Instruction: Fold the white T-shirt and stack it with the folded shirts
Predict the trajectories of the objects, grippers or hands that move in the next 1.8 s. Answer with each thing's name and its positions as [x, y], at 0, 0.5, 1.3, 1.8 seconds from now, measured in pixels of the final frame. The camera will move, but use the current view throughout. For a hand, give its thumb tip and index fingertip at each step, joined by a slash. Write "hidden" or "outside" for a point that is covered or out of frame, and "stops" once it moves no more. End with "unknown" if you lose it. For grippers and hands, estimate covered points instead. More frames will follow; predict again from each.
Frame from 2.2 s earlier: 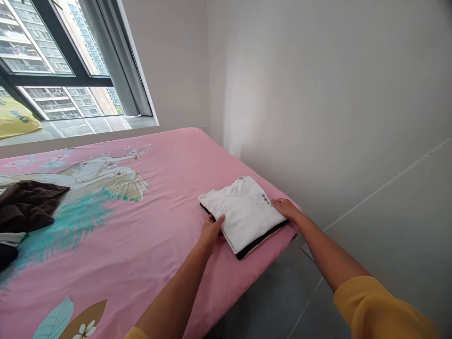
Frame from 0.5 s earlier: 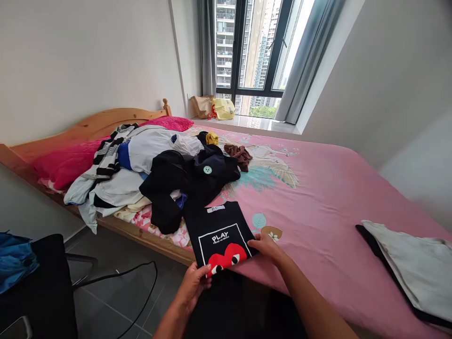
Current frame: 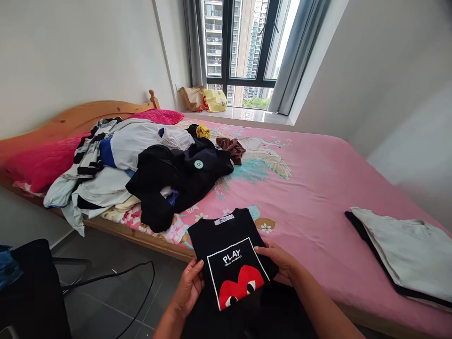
black PLAY T-shirt with red heart: [230, 258] [320, 267] [448, 247] [449, 246]
left hand: [206, 259]/[207, 253] [281, 253]/[280, 241] [432, 246]/[408, 247] outside/[430, 260]
right hand: [255, 249]/[248, 243] [382, 284]/[351, 251] outside outside

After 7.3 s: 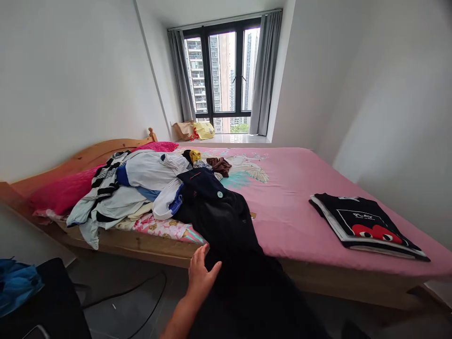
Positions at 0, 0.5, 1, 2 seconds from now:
left hand: [217, 260]/[207, 244] [244, 254]/[242, 250] [267, 299]/[263, 292] [241, 259]/[235, 266]

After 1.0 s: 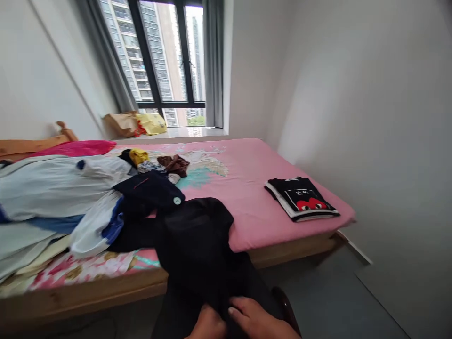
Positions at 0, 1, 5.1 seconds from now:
black long-sleeved garment: [201, 250] [192, 247] [130, 190]
white T-shirt with blue panels: [95, 226] [95, 226] [172, 282]
left hand: [238, 315]/[234, 306] [204, 282]/[200, 291] unknown
right hand: [233, 312]/[228, 301] [214, 292]/[217, 249] [161, 306]/[162, 283]

